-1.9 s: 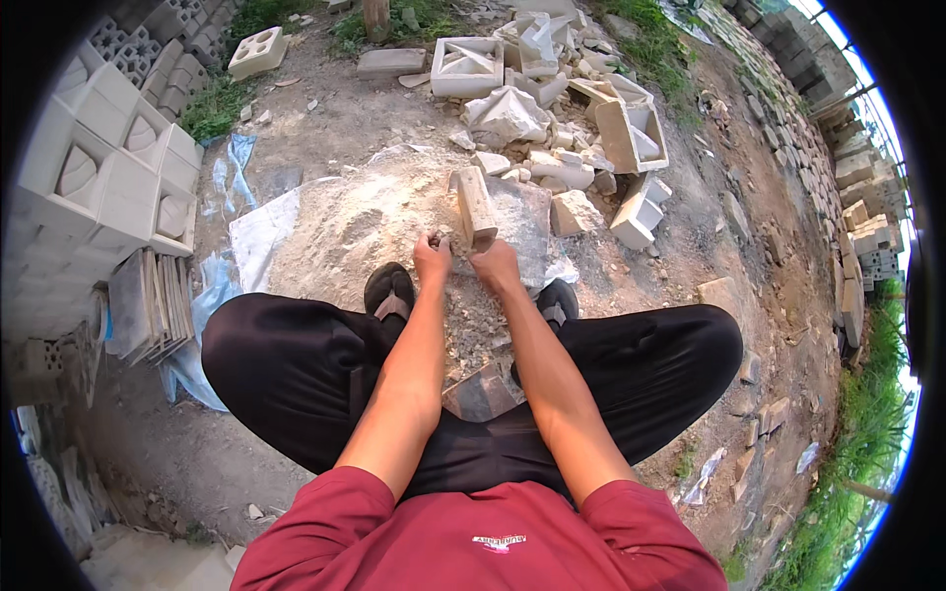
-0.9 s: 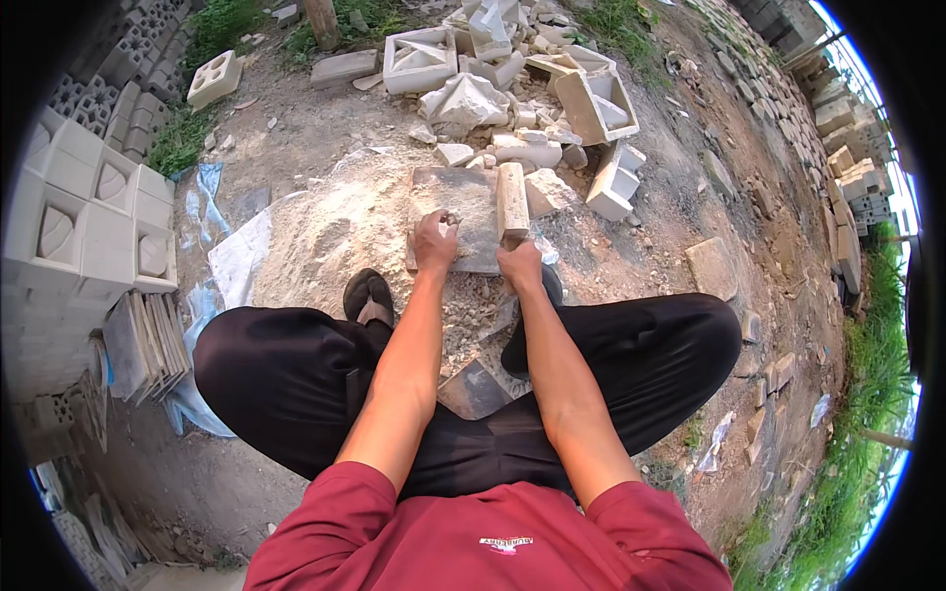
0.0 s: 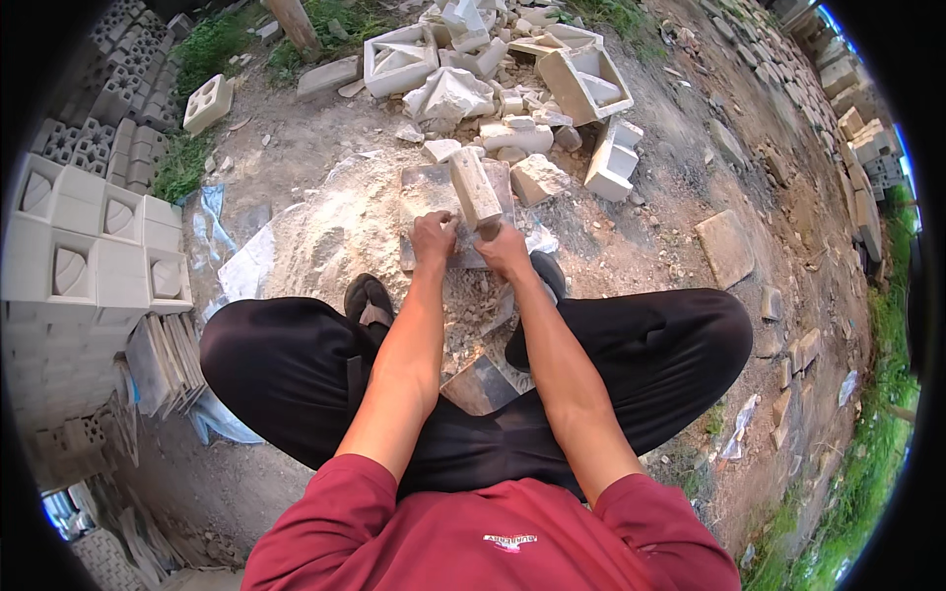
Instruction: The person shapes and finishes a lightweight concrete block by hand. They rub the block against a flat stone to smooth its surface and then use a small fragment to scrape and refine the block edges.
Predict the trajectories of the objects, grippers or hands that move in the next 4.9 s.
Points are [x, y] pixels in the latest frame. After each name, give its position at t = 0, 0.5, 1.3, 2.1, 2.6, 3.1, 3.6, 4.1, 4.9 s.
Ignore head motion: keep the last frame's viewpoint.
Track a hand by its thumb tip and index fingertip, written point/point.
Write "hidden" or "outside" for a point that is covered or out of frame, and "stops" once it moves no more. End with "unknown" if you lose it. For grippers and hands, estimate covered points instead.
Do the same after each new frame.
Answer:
block-shaped wooden mallet: [475, 188] [466, 189] [468, 167] [480, 190] [493, 182] [476, 193] [472, 194] [480, 212] [497, 222]
small concrete fragment: [449, 223] [445, 228] [445, 232] [453, 221] [463, 221] [460, 229] [448, 233] [402, 231] [419, 230]
left hand: [454, 224]/[447, 219] [450, 227]/[443, 223] [452, 228]/[446, 224] [456, 221]/[451, 213] [467, 223]/[463, 215] [460, 230]/[459, 225] [455, 229]/[450, 226] [411, 224]/[403, 224] [433, 222]/[426, 226]
right hand: [473, 239]/[489, 231] [466, 239]/[481, 230] [468, 224]/[483, 216] [475, 242]/[492, 235] [489, 235]/[503, 227] [472, 245]/[489, 233] [470, 244]/[488, 234] [493, 267]/[503, 252] [497, 271]/[512, 263]

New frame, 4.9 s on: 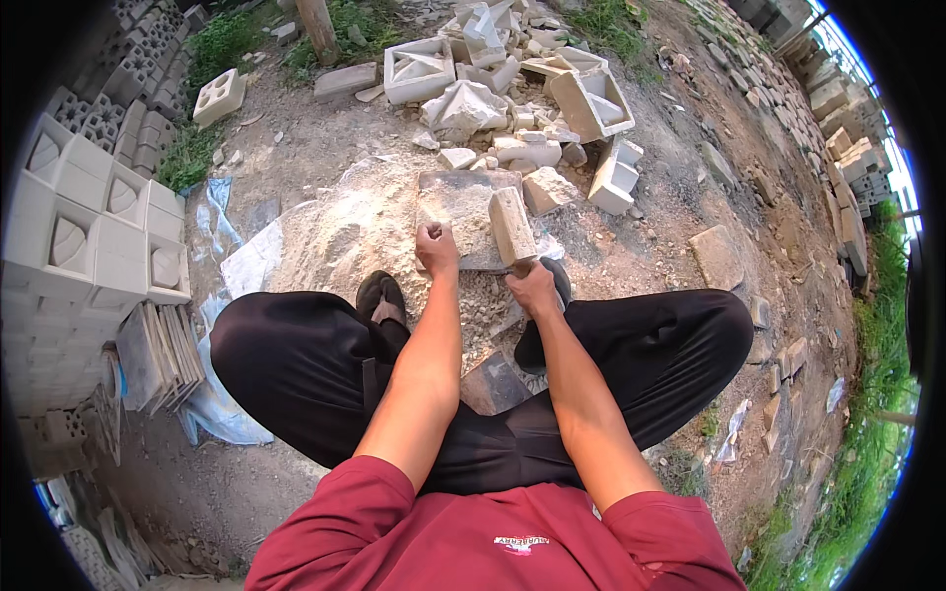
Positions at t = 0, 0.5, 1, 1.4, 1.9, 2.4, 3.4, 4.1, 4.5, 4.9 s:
block-shaped wooden mallet: [511, 226] [504, 200] [488, 199] [481, 196] [496, 197] [506, 198] [485, 193] [501, 187] [510, 189] [500, 171]
small concrete fragment: [435, 230] [447, 235] [453, 235] [454, 233] [464, 230] [464, 229] hidden [464, 223] stops
left hand: [449, 223]/[442, 227] [459, 232]/[451, 232] [466, 233]/[457, 231] [468, 233]/[460, 230] [472, 233]/[463, 225] [470, 232]/[464, 227] [465, 236]/[456, 229] [475, 228]/[463, 215] [484, 225]/[474, 220] [476, 224]/[470, 228]
right hand: [510, 273]/[523, 267] [488, 245]/[501, 249] [488, 248]/[502, 241] [485, 246]/[502, 241] [495, 245]/[509, 239] [505, 245]/[518, 237] [490, 244]/[504, 239] [497, 235]/[512, 236] [505, 236]/[520, 235] [493, 225]/[510, 220]

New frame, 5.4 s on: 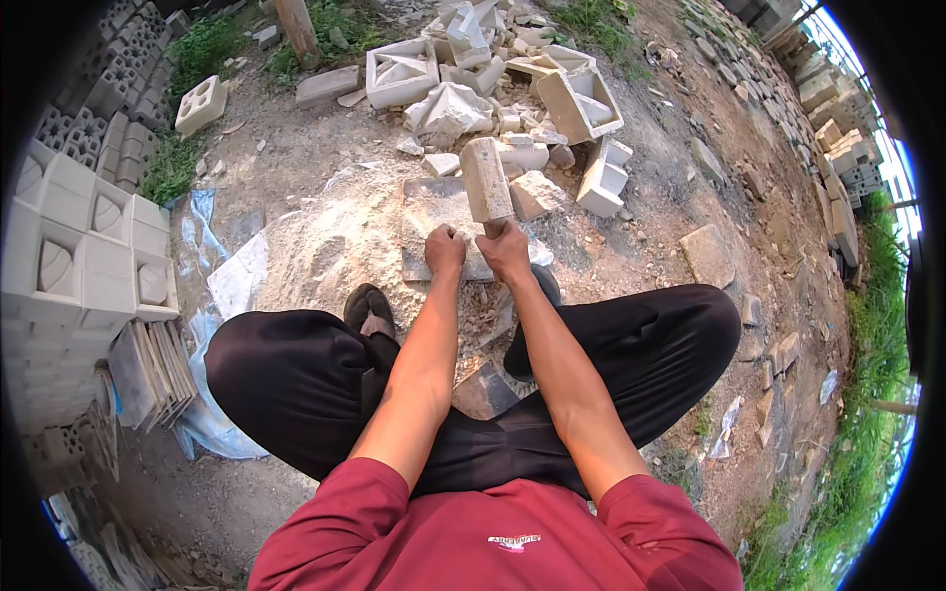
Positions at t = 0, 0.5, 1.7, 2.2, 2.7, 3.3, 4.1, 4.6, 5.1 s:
block-shaped wooden mallet: [486, 182] [483, 183] [470, 182] [466, 201] [473, 204] [472, 215] [475, 184] [469, 193] [470, 263]
small concrete fragment: hidden hidden hidden hidden hidden hidden hidden [432, 238] [383, 250]
left hand: [460, 231]/[452, 233] [459, 232]/[453, 234] [462, 235]/[455, 235] [459, 238]/[455, 235] [462, 237]/[456, 241] [459, 237]/[456, 241] [461, 241]/[452, 242] [442, 235]/[434, 236] [392, 237]/[389, 245]
right hand: [479, 238]/[494, 230] [480, 238]/[495, 229] [482, 234]/[495, 222] [476, 249]/[490, 237] [481, 255]/[495, 245] [484, 264]/[497, 255] [476, 237]/[487, 227] [480, 246]/[490, 235] [503, 299]/[506, 283]

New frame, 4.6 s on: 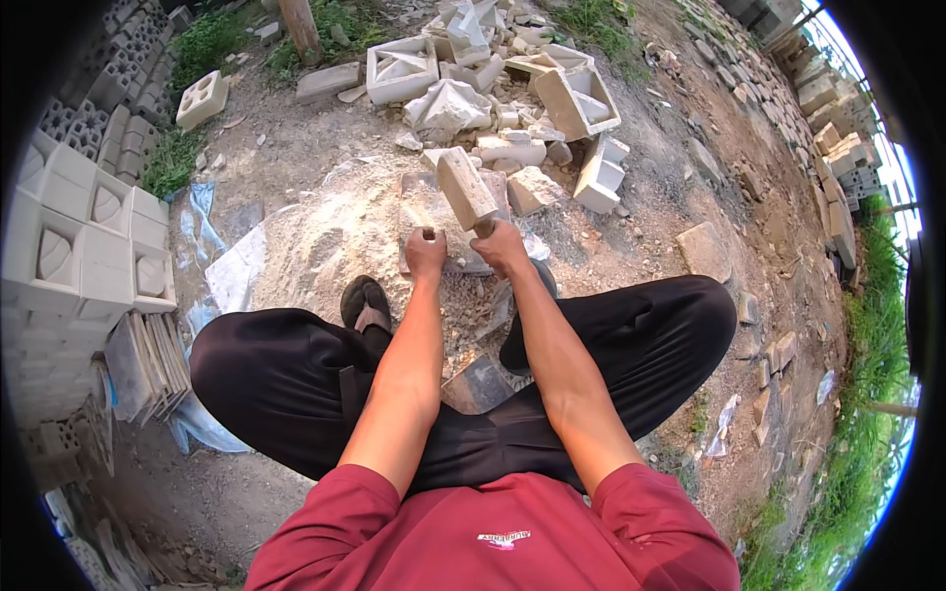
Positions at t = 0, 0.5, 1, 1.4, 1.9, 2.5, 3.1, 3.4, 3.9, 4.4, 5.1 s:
block-shaped wooden mallet: [466, 189] [466, 258] [468, 224] [467, 221] [478, 252] [487, 234] [470, 213] [466, 171] [480, 177] [470, 198] [476, 196]
small concrete fragment: [429, 233] [380, 245] [410, 240] [413, 245] [473, 186] [498, 171] [431, 218] [400, 241] [410, 232] stops
left hand: [439, 231]/[431, 232] [390, 232]/[387, 240] [421, 231]/[413, 239] [421, 234]/[414, 237] [486, 182]/[475, 180] [508, 175]/[496, 171] [417, 183]/[412, 193] [413, 233]/[405, 240] [422, 225]/[415, 232] stops
right hand: [476, 241]/[486, 231] [499, 294]/[501, 278] [494, 266]/[499, 252] [482, 269]/[490, 263] [482, 276]/[495, 273] [481, 262]/[489, 262] [472, 258]/[491, 253] [461, 225]/[478, 218] [474, 224]/[489, 220] [475, 243]/[490, 240] [479, 244]/[492, 241]

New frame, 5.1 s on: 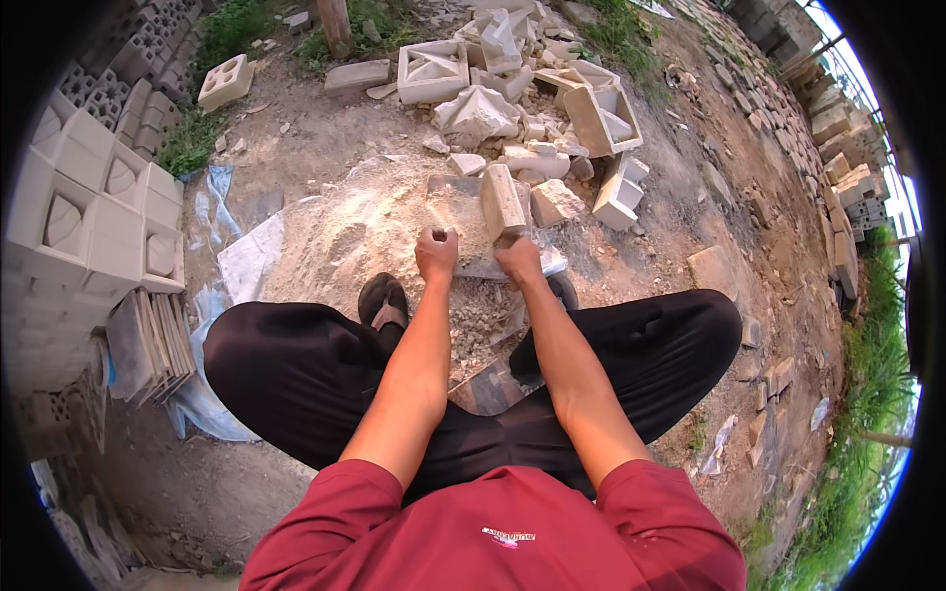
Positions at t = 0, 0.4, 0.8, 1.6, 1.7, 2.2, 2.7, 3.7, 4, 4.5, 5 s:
block-shaped wooden mallet: [501, 204] [522, 206] [492, 202] [519, 215] [534, 220] [509, 212] [511, 206] [511, 197] [497, 218] [506, 210] [501, 218]
small concrete fragment: [439, 235] [450, 233] [426, 236] [476, 229] [491, 235] [478, 238] [474, 237] hidden hidden hidden hidden
left hand: [451, 232]/[442, 236] [463, 230]/[453, 233] [438, 228]/[431, 235] [486, 227]/[477, 227] [496, 234]/[489, 234] [491, 233]/[486, 237] [486, 233]/[479, 238] [460, 219]/[459, 226] [449, 221]/[467, 226] [443, 216]/[470, 221] [429, 210]/[456, 210]
right hand: [501, 252]/[513, 250] [511, 258]/[532, 252] [489, 252]/[506, 251] [512, 263]/[531, 258] [521, 265]/[538, 263] [507, 257]/[521, 251] [507, 254]/[518, 250] [501, 250]/[513, 245] [498, 268]/[511, 262] [496, 252]/[515, 261] [498, 267]/[514, 265]

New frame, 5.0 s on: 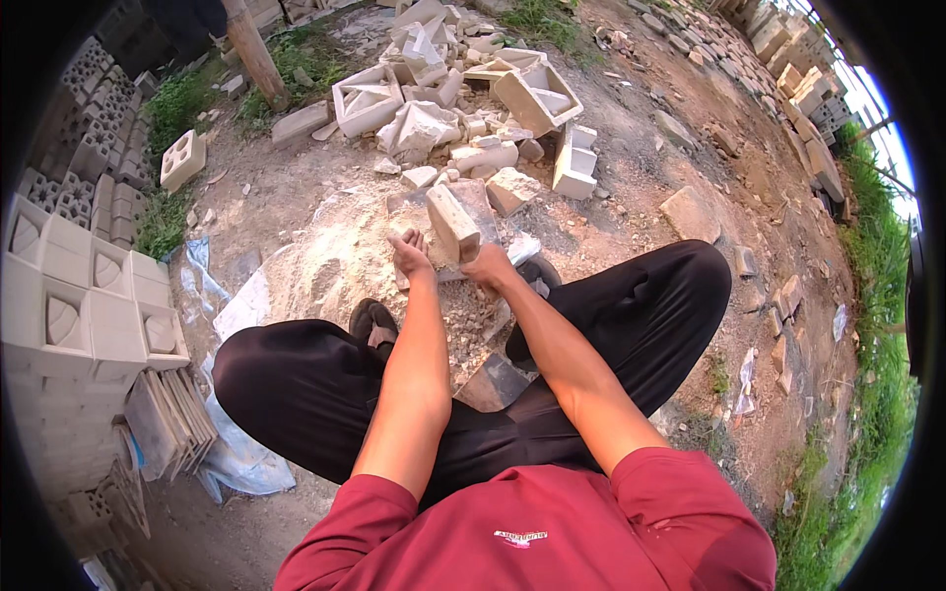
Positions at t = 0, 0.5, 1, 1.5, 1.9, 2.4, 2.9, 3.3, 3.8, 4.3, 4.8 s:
block-shaped wooden mallet: [452, 223] [444, 220] [447, 217] [442, 219] [439, 218] [465, 223] [421, 211] [432, 229] [449, 210] [405, 223] [453, 194]
left hand: [385, 236]/[411, 229] [385, 242]/[411, 241] [394, 238]/[414, 243] [386, 242]/[405, 246] [389, 246]/[406, 249] [378, 253]/[392, 251] [355, 267]/[365, 265] [392, 257]/[391, 253] [367, 254]/[370, 255] [374, 247]/[380, 251] [392, 245]/[386, 249]
right hand: [462, 270]/[478, 264] [456, 266]/[470, 260] [453, 265]/[469, 259] [448, 266]/[465, 260] [450, 265]/[465, 255] [469, 275]/[490, 265] [437, 257]/[452, 247] [445, 275]/[463, 262] [452, 262]/[472, 252] [416, 272]/[434, 260] [477, 238]/[490, 223]

